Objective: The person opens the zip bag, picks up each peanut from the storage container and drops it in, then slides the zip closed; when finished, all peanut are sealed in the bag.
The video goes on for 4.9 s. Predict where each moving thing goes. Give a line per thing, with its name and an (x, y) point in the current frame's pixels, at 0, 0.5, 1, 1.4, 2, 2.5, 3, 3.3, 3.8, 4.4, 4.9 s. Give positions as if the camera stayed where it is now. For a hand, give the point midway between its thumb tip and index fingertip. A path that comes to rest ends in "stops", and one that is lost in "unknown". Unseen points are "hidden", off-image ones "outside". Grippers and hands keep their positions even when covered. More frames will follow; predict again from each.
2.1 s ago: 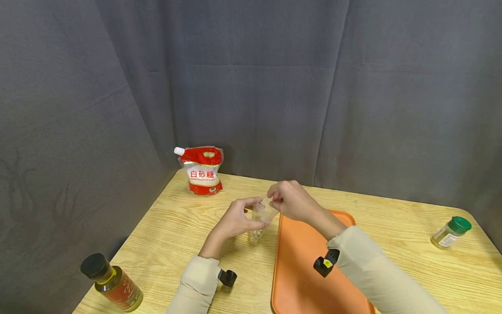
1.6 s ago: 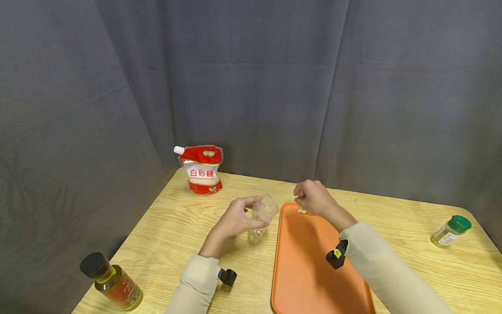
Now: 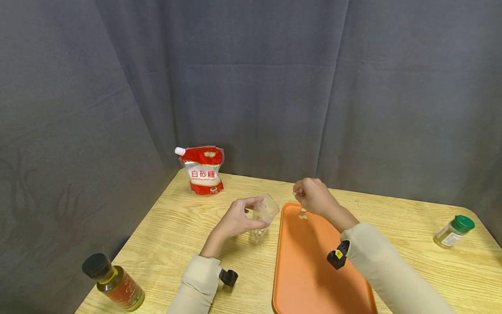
peanut in shell: (295, 194) (271, 196) hidden hidden hidden hidden hidden hidden hidden hidden hidden
peanut in shell: (303, 216) (303, 216) (303, 216) (303, 216) (303, 216) (301, 218) (298, 204) (285, 197) (266, 199) hidden hidden
right hand: (295, 192) (271, 194) (267, 197) (274, 195) (300, 211) (300, 214) (301, 202) (285, 195) (268, 196) (276, 196) (299, 205)

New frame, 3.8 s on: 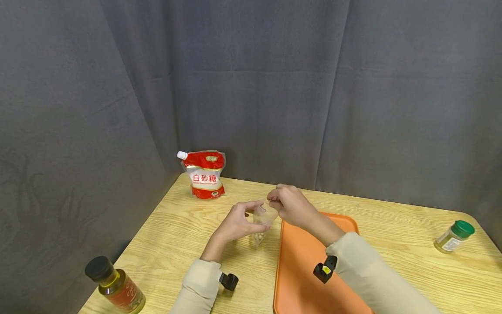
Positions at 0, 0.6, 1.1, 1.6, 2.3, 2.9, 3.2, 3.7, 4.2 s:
peanut in shell: hidden hidden hidden (304, 214) (303, 207) (281, 197) (272, 198) (269, 200) hidden
right hand: (269, 199) (277, 199) (300, 209) (305, 214) (303, 206) (280, 196) (273, 197) (268, 198) (272, 208)

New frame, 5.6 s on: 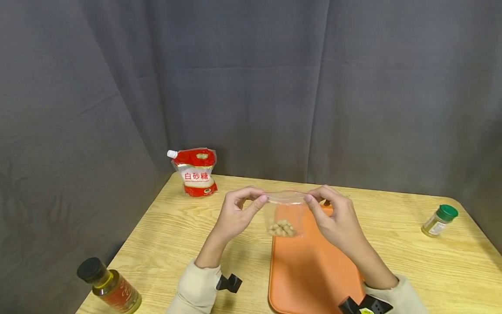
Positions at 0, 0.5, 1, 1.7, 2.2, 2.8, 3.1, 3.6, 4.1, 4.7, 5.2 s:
clear zip bag: (285, 215) (282, 219) (283, 219) (282, 219) (283, 219) (285, 220) (285, 221) (287, 218) (287, 218) (286, 221) (282, 226)
left hand: (267, 197) (273, 199) (275, 201) (273, 198) (273, 198) (273, 198) (273, 198) (272, 197) (272, 197) (277, 201) (277, 202)
right hand: (303, 197) (289, 196) (278, 201) (283, 202) (288, 201) (293, 203) (294, 202) (299, 203) (307, 204) (286, 202) (284, 206)

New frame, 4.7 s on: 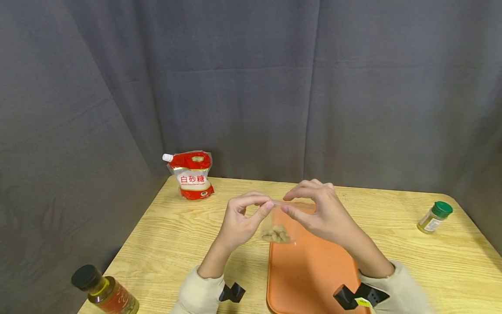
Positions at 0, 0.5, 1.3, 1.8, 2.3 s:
clear zip bag: (282, 222) (279, 228) (286, 224) (254, 245) (245, 248)
left hand: (273, 202) (273, 203) (269, 199) (238, 229) (234, 220)
right hand: (282, 204) (280, 207) (308, 213) (276, 232) (263, 223)

